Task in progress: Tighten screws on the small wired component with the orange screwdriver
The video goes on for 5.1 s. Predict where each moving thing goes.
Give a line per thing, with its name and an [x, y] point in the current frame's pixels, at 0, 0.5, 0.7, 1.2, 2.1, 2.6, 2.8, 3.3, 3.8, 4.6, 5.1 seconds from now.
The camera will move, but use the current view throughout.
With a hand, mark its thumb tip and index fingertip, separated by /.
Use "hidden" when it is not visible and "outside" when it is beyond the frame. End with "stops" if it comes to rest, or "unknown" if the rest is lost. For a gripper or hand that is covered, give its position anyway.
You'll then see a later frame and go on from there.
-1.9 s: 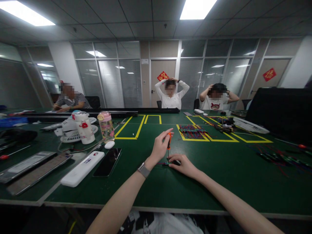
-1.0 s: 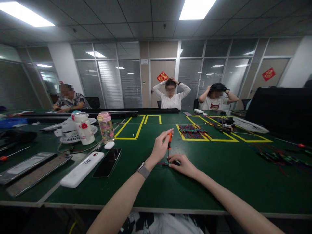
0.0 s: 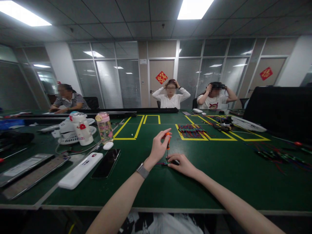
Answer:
left hand: [169, 136]/[172, 129] [171, 136]/[173, 132] [170, 136]/[174, 133] [169, 136]/[173, 131] [170, 137]/[173, 133] stops

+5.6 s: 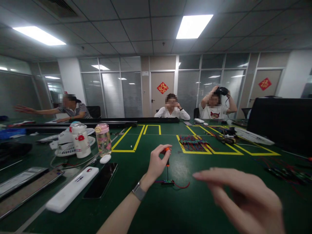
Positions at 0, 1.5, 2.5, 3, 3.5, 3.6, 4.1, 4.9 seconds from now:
right hand: [202, 171]/[193, 172] [169, 184]/[168, 183] stops

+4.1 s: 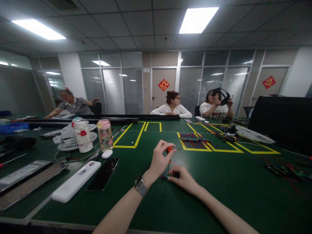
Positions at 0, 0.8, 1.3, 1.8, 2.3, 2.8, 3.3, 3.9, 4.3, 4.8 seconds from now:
left hand: [174, 149]/[177, 146] [172, 148]/[174, 143] [172, 147]/[174, 145] [171, 145]/[175, 142] [172, 146]/[176, 142] [173, 147]/[176, 143] [171, 146]/[174, 141] [171, 146]/[174, 143] [172, 146]/[173, 143] [170, 145]/[174, 140]

